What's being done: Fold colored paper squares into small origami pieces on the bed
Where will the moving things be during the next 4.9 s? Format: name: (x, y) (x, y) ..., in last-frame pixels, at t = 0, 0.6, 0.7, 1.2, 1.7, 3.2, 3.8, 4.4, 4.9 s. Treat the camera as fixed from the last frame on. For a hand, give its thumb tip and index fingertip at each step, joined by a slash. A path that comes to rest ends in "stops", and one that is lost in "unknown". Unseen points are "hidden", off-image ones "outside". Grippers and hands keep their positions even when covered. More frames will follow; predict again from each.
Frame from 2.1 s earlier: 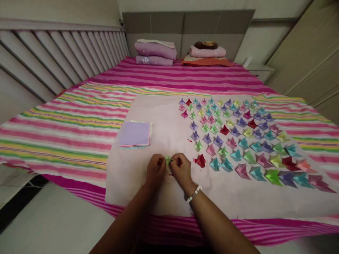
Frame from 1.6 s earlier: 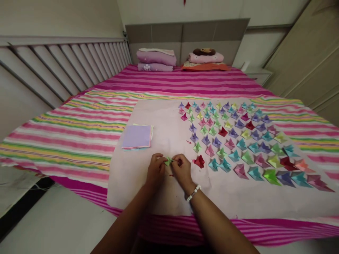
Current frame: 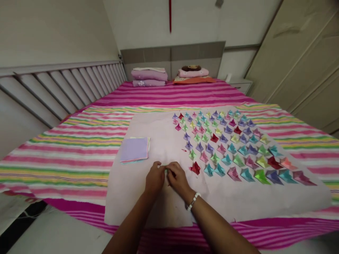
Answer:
small green origami piece: (166, 171) (166, 168) (166, 168) (177, 134) hidden (178, 134) stops
lavender paper square: (135, 149) (135, 149) (135, 149) (135, 149) (135, 149) hidden (148, 161) (160, 176) (169, 181)
left hand: (162, 170)/(166, 168) (162, 168)/(167, 169) (163, 167)/(167, 165) (168, 178)/(172, 172) (151, 171)/(155, 166) unknown
right hand: (170, 171)/(164, 169) (173, 172)/(168, 173) (171, 169)/(169, 172) (183, 137)/(179, 139) (176, 136)/(174, 134) (147, 158)/(145, 150) (169, 160)/(167, 162) (164, 174)/(162, 170) (175, 167)/(174, 169)

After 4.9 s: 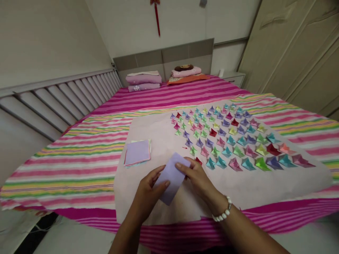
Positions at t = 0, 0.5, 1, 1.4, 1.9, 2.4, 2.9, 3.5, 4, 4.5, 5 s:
lavender paper square: (172, 178) (170, 164) (159, 166) (159, 168) (163, 170) (174, 176) (175, 180) (171, 182) (173, 185) (172, 183) (176, 189)
left hand: (170, 181)/(166, 165) (166, 170)/(171, 163) (160, 165)/(161, 155) (164, 172)/(167, 162) (170, 175)/(171, 177) (168, 177)/(164, 172) (169, 176)/(170, 173) (169, 176)/(172, 177) (172, 178)/(175, 180) (172, 177)/(174, 178) (176, 181)/(176, 184)
right hand: (176, 164)/(176, 166) (179, 161)/(180, 161) (183, 178)/(175, 168) (177, 180)/(173, 179) (176, 175)/(177, 165) (174, 175)/(175, 175) (173, 177)/(177, 172) (182, 166)/(177, 176) (178, 172)/(178, 175) (176, 180)/(175, 175) (181, 170)/(177, 171)

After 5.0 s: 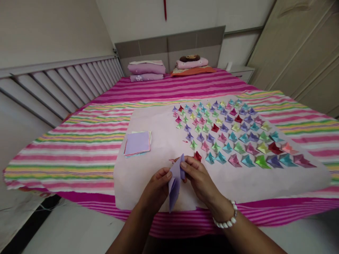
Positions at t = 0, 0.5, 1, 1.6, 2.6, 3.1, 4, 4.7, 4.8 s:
lavender paper square: (175, 180) (174, 177) (170, 164) (173, 170) (176, 175) (177, 172) (172, 177) (174, 179) (175, 178)
left hand: (175, 172)/(174, 175) (173, 171)/(174, 174) (166, 167)/(166, 166) (172, 171)/(171, 170) (173, 173)/(174, 174) (174, 173)/(175, 172) (172, 177)/(172, 165) (170, 176)/(174, 168) (171, 174)/(174, 170)
right hand: (180, 162)/(176, 163) (179, 164)/(176, 163) (169, 175)/(170, 165) (173, 169)/(172, 172) (176, 167)/(175, 166) (175, 172)/(175, 165) (181, 175)/(169, 169) (181, 175)/(174, 171) (180, 172)/(176, 169)

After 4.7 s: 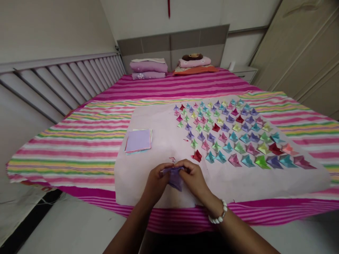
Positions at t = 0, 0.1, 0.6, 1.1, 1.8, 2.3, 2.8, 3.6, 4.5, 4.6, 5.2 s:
lavender paper square: (174, 176) (175, 175) (177, 167) (173, 174) (164, 165) (164, 165) (167, 165) (176, 170) stops
left hand: (170, 173)/(174, 166) (171, 171)/(175, 168) (170, 171)/(168, 161) (170, 180)/(176, 178) (171, 171)/(170, 170) (171, 171)/(172, 174) (171, 171)/(170, 170) (174, 175)/(174, 168) (171, 178)/(178, 172) (172, 176)/(177, 173) (174, 176)/(176, 169)
right hand: (181, 172)/(174, 168) (180, 170)/(176, 167) (182, 166)/(179, 164) (176, 166)/(176, 168) (174, 173)/(174, 169) (176, 171)/(175, 168) (174, 174)/(175, 173) (178, 172)/(179, 173) (186, 176)/(179, 167) (187, 175)/(179, 167) (178, 174)/(174, 168)

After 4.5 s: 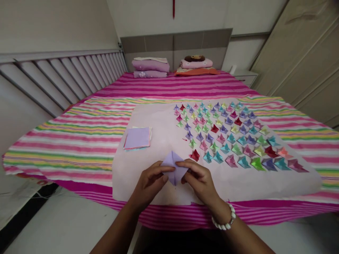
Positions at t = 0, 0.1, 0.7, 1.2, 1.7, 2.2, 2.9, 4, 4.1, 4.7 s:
lavender paper square: (174, 167) (174, 167) (173, 168) (172, 169) (170, 175) (171, 166) (173, 171) (176, 170) (176, 168) (177, 171)
left hand: (169, 175)/(176, 169) (170, 173)/(175, 170) (172, 173)/(174, 167) (172, 172)/(169, 164) (170, 166)/(172, 171) (172, 169)/(174, 170) (169, 167)/(173, 168) (172, 168)/(174, 165) (174, 170)/(175, 164) (170, 173)/(179, 171)
right hand: (183, 173)/(177, 164) (185, 172)/(177, 164) (176, 171)/(173, 165) (175, 171)/(176, 173) (174, 170)/(176, 175) (178, 165)/(178, 171) (176, 168)/(174, 169) (179, 168)/(175, 168) (180, 168)/(174, 167) (182, 170)/(176, 162)

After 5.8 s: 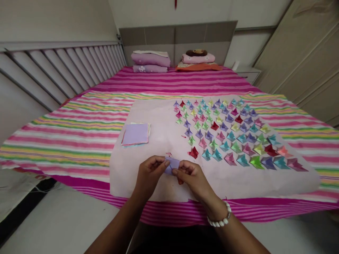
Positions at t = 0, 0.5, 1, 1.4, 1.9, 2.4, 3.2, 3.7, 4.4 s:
lavender paper square: (172, 165) (171, 167) (169, 166) (175, 166) (174, 167) (175, 173) (175, 168) (173, 169) (172, 169)
left hand: (170, 162)/(169, 162) (170, 159)/(168, 157) (168, 156)/(168, 162) (175, 167)/(167, 157) (173, 171)/(175, 165) (171, 171)/(174, 170) (173, 172)/(175, 169) (172, 171)/(174, 166) (168, 164)/(173, 164)
right hand: (173, 169)/(176, 173) (170, 171)/(170, 181) (170, 176)/(170, 180) (178, 170)/(178, 155) (178, 169)/(178, 163) (177, 171)/(176, 168) (175, 172)/(178, 166) (176, 170)/(173, 163) (177, 168)/(177, 169)

